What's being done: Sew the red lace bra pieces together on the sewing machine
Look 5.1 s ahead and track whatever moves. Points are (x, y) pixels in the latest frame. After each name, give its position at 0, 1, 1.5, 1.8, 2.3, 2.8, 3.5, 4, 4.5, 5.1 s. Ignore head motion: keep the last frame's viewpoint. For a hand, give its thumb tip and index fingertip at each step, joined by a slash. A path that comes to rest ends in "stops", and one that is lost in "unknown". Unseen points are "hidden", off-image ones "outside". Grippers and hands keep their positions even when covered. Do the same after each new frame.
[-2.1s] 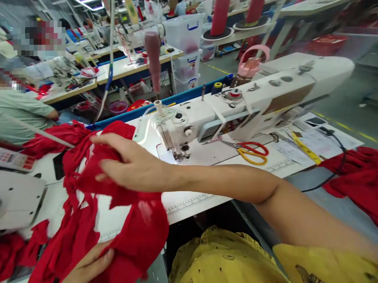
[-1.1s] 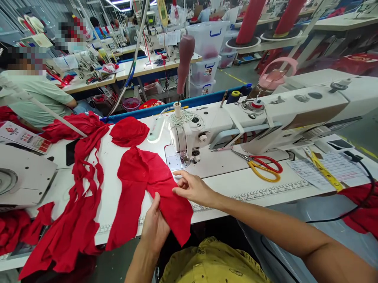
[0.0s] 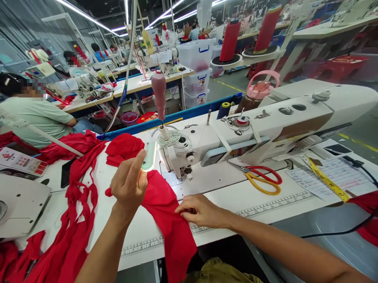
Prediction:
red bra panel with cups and side wings: (162, 203) (149, 194) (156, 188) (159, 188) (164, 185) (166, 184) (168, 186) (165, 182) stops
left hand: (139, 163)/(146, 149) (168, 210)/(166, 216) (171, 191)/(174, 192) (174, 197)/(173, 182) (178, 190)/(176, 172) (171, 199)/(179, 188) (172, 191)/(179, 181) (171, 190)/(177, 179) (170, 186)/(178, 178) (169, 182)/(175, 177)
right hand: (184, 213)/(174, 214) (191, 226)/(184, 230) (191, 216)/(182, 220) (186, 183)/(174, 180) (186, 210)/(185, 205) (185, 212)/(186, 207) (184, 188)/(185, 185) (189, 189)/(183, 185) (189, 195)/(181, 191) (189, 195)/(183, 193)

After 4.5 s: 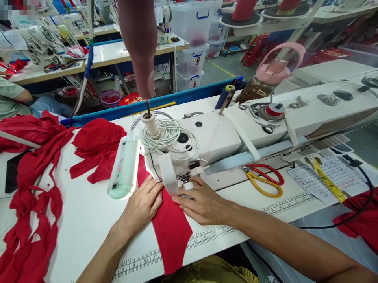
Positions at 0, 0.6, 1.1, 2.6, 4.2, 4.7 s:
red bra panel with cups and side wings: (154, 185) (151, 186) (139, 195) outside outside hidden
left hand: (158, 191)/(168, 180) (157, 186)/(165, 178) (105, 209)/(111, 205) unknown
right hand: (182, 203)/(172, 199) (183, 203)/(175, 201) (183, 204)/(176, 206) unknown

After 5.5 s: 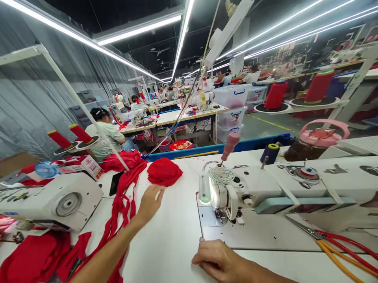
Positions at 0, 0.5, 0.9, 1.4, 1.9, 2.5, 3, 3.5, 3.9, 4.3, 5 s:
round red fabric cup piece: hidden (166, 170) (146, 156) (183, 217) (189, 224) (188, 216) (187, 214) (187, 215) (188, 216) (201, 261) (202, 265)
left hand: (162, 188)/(166, 189) (163, 162)/(161, 160) (142, 146)/(141, 146) (191, 221)/(190, 226) (194, 220)/(196, 224) (195, 225)/(198, 222) (198, 230)/(203, 223) (200, 241)/(208, 238) (200, 241)/(206, 238) (199, 249)/(198, 251) (205, 258)/(205, 253)
right hand: (202, 260)/(193, 265) (209, 254)/(197, 260) (209, 256)/(198, 261) (204, 234)/(197, 234) (199, 248)/(208, 249) (204, 230)/(210, 241) (202, 232)/(210, 241) (204, 232)/(212, 245) (207, 232)/(217, 250) (205, 254)/(202, 247) (209, 253)/(209, 261)

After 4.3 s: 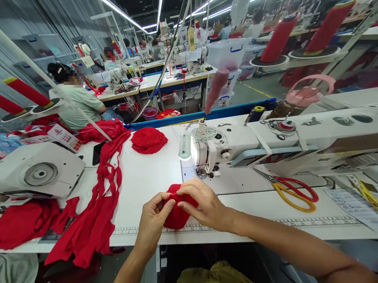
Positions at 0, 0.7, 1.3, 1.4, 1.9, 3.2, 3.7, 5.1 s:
round red fabric cup piece: (178, 207) (179, 210) (178, 209) (178, 209) (177, 208) (183, 207) (180, 206) (149, 180)
left hand: (176, 198)/(176, 200) (182, 204)/(183, 201) (177, 200)/(183, 205) (178, 200)/(183, 206) (178, 202)/(184, 205) (180, 208)/(182, 206) (172, 210)/(174, 212) (137, 157)/(139, 159)
right hand: (181, 201)/(179, 196) (186, 200)/(185, 206) (186, 202)/(181, 206) (186, 203)/(181, 208) (186, 203)/(181, 207) (190, 214)/(183, 216) (185, 209)/(186, 208) (181, 194)/(176, 185)

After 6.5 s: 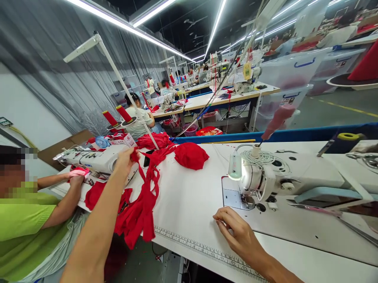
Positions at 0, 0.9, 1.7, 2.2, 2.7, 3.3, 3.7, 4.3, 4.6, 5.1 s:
long red fabric band strip: (142, 169) (263, 225) (253, 237) (256, 222) (257, 221) (255, 227) (254, 225) (257, 235) (256, 247) (240, 261)
left hand: (138, 140)/(141, 142) (196, 200)/(192, 195) (235, 229)/(246, 229) (247, 213)/(242, 210) (239, 218)/(251, 218) (237, 230)/(254, 229) (237, 229)/(254, 226) (242, 242)/(257, 237) (242, 256)/(257, 248) (234, 279)/(239, 265)
right hand: (221, 219)/(215, 223) outside (268, 249)/(256, 227) (267, 216)/(263, 209) (271, 223)/(254, 213) (274, 239)/(261, 232) (273, 235)/(259, 225) (276, 244)/(263, 237) (276, 257)/(264, 251) (261, 275)/(248, 263)

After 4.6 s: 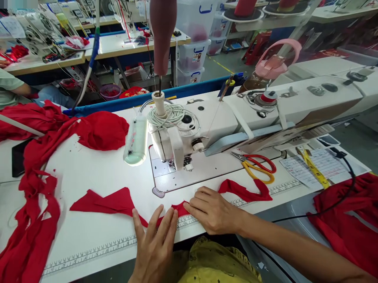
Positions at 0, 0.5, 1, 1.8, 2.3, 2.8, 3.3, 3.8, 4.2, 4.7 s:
long red fabric band strip: (180, 209) (169, 232) (172, 234) (173, 233) (175, 223) (175, 215) (177, 185) stops
left hand: (170, 226)/(180, 212) (167, 250)/(169, 237) (173, 251)/(169, 234) (169, 246)/(169, 233) (162, 225)/(154, 217) (159, 218)/(157, 220) (162, 192)/(169, 186) (162, 185)/(166, 183) (162, 188)/(165, 183) (164, 188)/(163, 182)
right hand: (193, 208)/(186, 208) (185, 235)/(176, 230) (189, 237)/(177, 232) (189, 235)/(178, 231) (191, 211)/(178, 207) (182, 222)/(174, 198) (189, 180)/(179, 173) (182, 178)/(175, 181) (183, 185)/(176, 180) (183, 181)/(175, 179)

